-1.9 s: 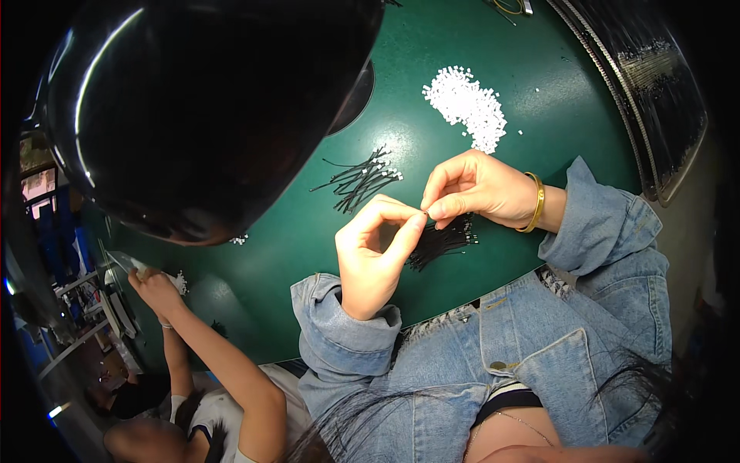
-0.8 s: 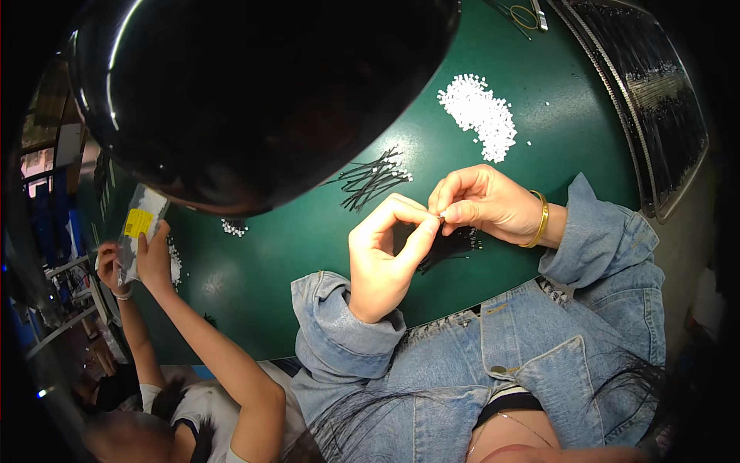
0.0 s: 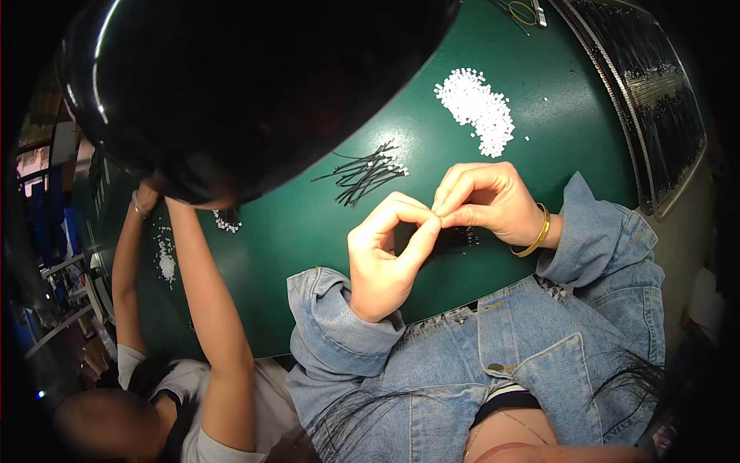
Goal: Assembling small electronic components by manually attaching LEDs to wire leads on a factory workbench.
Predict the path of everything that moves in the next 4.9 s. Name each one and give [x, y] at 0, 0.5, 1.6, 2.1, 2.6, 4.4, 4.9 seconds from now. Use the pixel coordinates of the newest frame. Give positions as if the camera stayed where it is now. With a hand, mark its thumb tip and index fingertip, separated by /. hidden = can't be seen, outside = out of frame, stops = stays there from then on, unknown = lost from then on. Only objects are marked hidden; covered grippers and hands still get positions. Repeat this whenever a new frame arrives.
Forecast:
black wire lead: hidden hidden hidden [437, 203] [430, 207] [446, 220] [413, 202]
left hand: [437, 226]/[436, 224] [432, 221]/[430, 217] [435, 233]/[434, 225] [426, 214]/[429, 205] [426, 214]/[428, 209] unknown
right hand: [447, 222]/[442, 218] [448, 218]/[446, 210] [473, 133]/[476, 125] [460, 170]/[459, 164] unknown

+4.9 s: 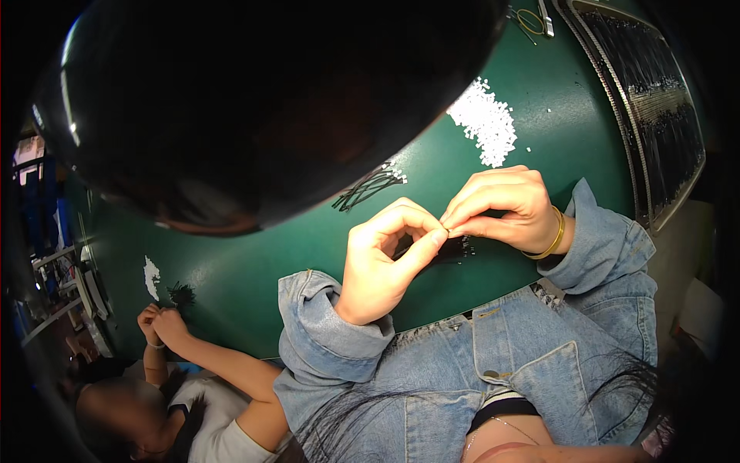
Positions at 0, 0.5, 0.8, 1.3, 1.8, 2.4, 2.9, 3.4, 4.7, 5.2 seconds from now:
black wire lead: [410, 210] [380, 192] [379, 196] stops
black wire lead: hidden hidden hidden [440, 229] [441, 224] [442, 218] [450, 230] [451, 236] [454, 237] [449, 222]
black wire lead: hidden hidden hidden hidden [431, 215] [420, 193] stops
left hand: [441, 236]/[441, 235] [401, 201]/[399, 192] [427, 229]/[428, 216] [431, 239]/[428, 231] [427, 232]/[426, 223] [435, 230]/[436, 219] [443, 237]/[442, 232] [447, 237]/[443, 236] [445, 242]/[445, 242] [439, 230]/[436, 224]
right hand: [456, 232]/[453, 222] [466, 153]/[463, 141] [472, 142]/[473, 135] [466, 143]/[464, 136] [460, 220]/[448, 212] [457, 218]/[449, 204] [459, 237]/[458, 218] [464, 239]/[459, 230] [464, 236]/[459, 227] [462, 223]/[456, 213]

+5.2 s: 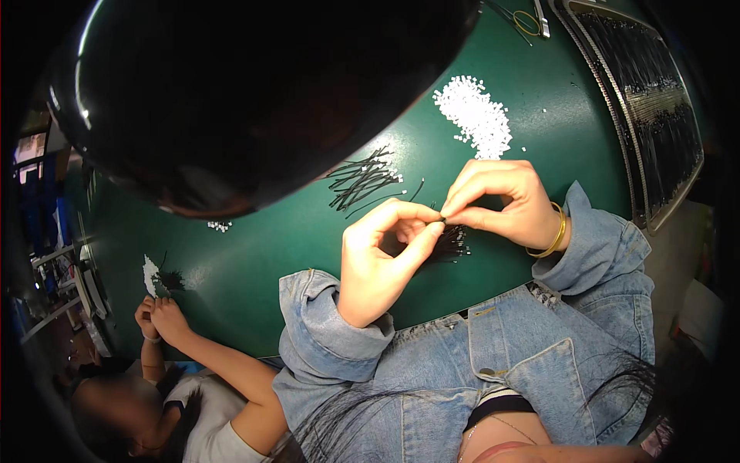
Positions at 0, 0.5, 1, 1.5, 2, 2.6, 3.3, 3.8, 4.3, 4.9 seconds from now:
black wire lead: [416, 191] [422, 191] [433, 200] [442, 214] [444, 224] hidden hidden hidden hidden hidden
black wire lead: hidden hidden hidden hidden hidden hidden hidden [431, 213] [446, 220] [453, 231]
small white LED cap: hidden [453, 136] [452, 169] [449, 210] hidden hidden hidden hidden hidden hidden
left hand: [434, 229]/[430, 223] [411, 201]/[411, 191] [427, 205]/[425, 203] [433, 220]/[430, 218] [439, 231]/[436, 226] [445, 242]/[447, 236] [395, 203]/[396, 193] [431, 222]/[432, 219] [441, 229]/[442, 223] [449, 236]/[446, 234]
right hand: [456, 221]/[450, 211] [470, 138]/[465, 128] [455, 176]/[446, 170] [454, 217]/[453, 203] [455, 225]/[461, 218] [463, 238]/[469, 232] [484, 141]/[481, 127] [468, 140]/[466, 133] [458, 224]/[453, 212] [459, 233]/[462, 217]

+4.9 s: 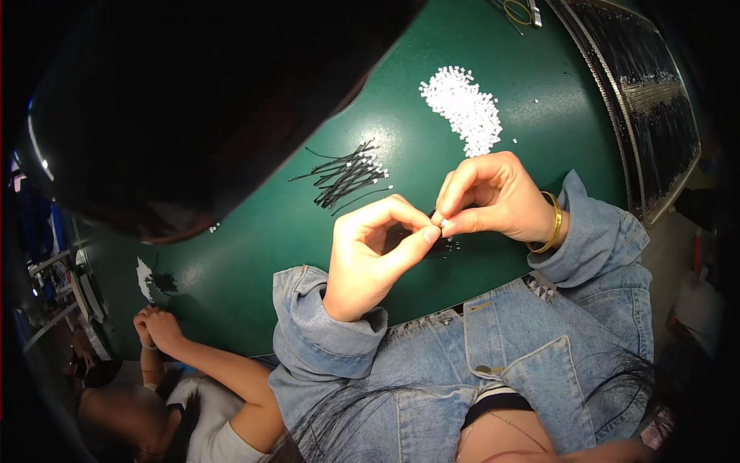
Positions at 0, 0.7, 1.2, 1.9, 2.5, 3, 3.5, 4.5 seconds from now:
black wire lead: [439, 227] [444, 234] [331, 178] hidden hidden hidden hidden hidden
black wire lead: hidden hidden hidden hidden [395, 233] [416, 226] [421, 226] [424, 228]
small white LED cap: [445, 222] [385, 186] [347, 165] hidden hidden hidden hidden hidden
left hand: [435, 233]/[433, 230] [439, 240]/[438, 235] [364, 191]/[364, 179] [386, 236]/[393, 228] [361, 245]/[373, 229] [408, 232]/[406, 223] [414, 233]/[414, 229] [421, 236]/[419, 233]
right hand: [447, 229]/[449, 212] [451, 236]/[449, 225] [469, 149]/[459, 135] [472, 150]/[476, 145] [443, 192]/[432, 183] [429, 226]/[417, 214] [432, 224]/[427, 213] [436, 227]/[434, 222]

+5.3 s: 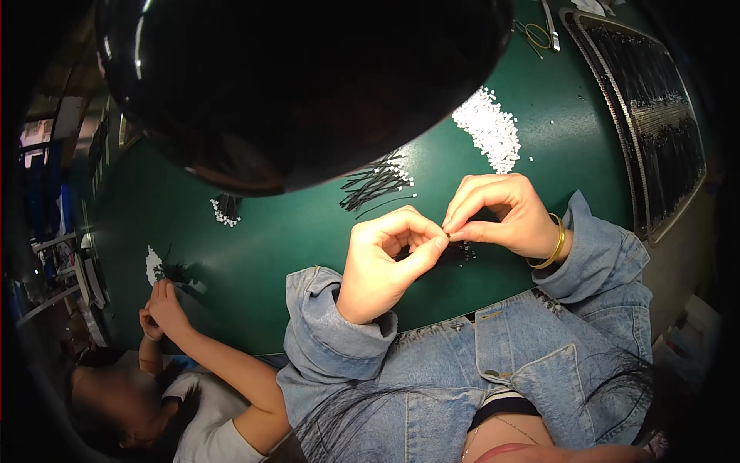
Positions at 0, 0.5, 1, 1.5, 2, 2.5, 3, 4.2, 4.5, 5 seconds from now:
black wire lead: hidden hidden hidden hidden [442, 229] [451, 223] [454, 222] [457, 238] hidden hidden
left hand: [444, 242]/[443, 241] [443, 236]/[444, 233] [439, 225]/[439, 223] [430, 242]/[434, 231] [436, 242]/[433, 235] [441, 235]/[441, 231] [447, 231]/[445, 226] [451, 243]/[447, 243] [450, 242]/[447, 243] [454, 243]/[454, 238]
right hand: [455, 237]/[454, 232] [458, 232]/[458, 225] [460, 220]/[457, 211] [493, 144]/[489, 130] [485, 148]/[487, 144] [473, 167]/[468, 160] [462, 206]/[458, 207] [462, 241]/[462, 234] stops

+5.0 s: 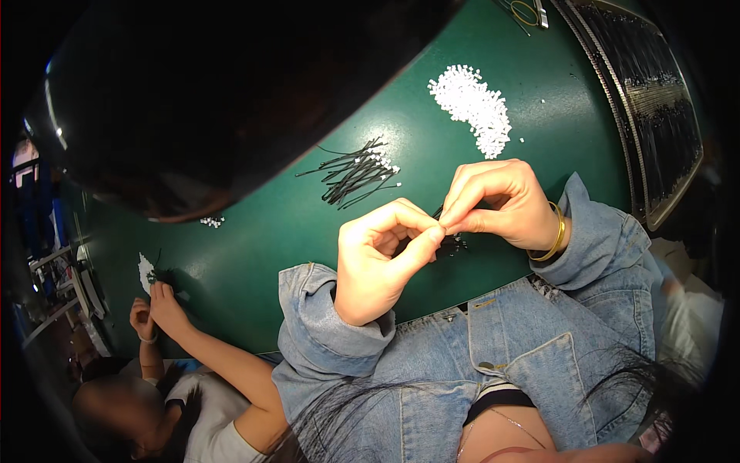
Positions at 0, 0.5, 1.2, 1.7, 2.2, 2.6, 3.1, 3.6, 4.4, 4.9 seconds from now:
black wire lead: hidden hidden [435, 231] [432, 195] [415, 200] [423, 206] [431, 215] [432, 214] [340, 177] hidden
small white LED cap: hidden hidden hidden hidden hidden hidden [441, 210] [433, 210] [357, 160] hidden
left hand: [440, 234]/[440, 228] [386, 205]/[399, 187] [425, 243]/[430, 236] [403, 215]/[410, 198] [403, 204]/[403, 189] [414, 217]/[416, 209] [423, 222]/[421, 217] [427, 222]/[425, 217] [374, 184]/[369, 176] [427, 232]/[425, 227]
right hand: [452, 229]/[451, 224] [472, 184]/[465, 169] [474, 135]/[480, 130] [457, 196]/[452, 189] [433, 206]/[424, 199] [443, 198]/[430, 194] [444, 212]/[430, 212] [443, 214]/[437, 204] [471, 122]/[466, 112] [463, 127]/[464, 120]

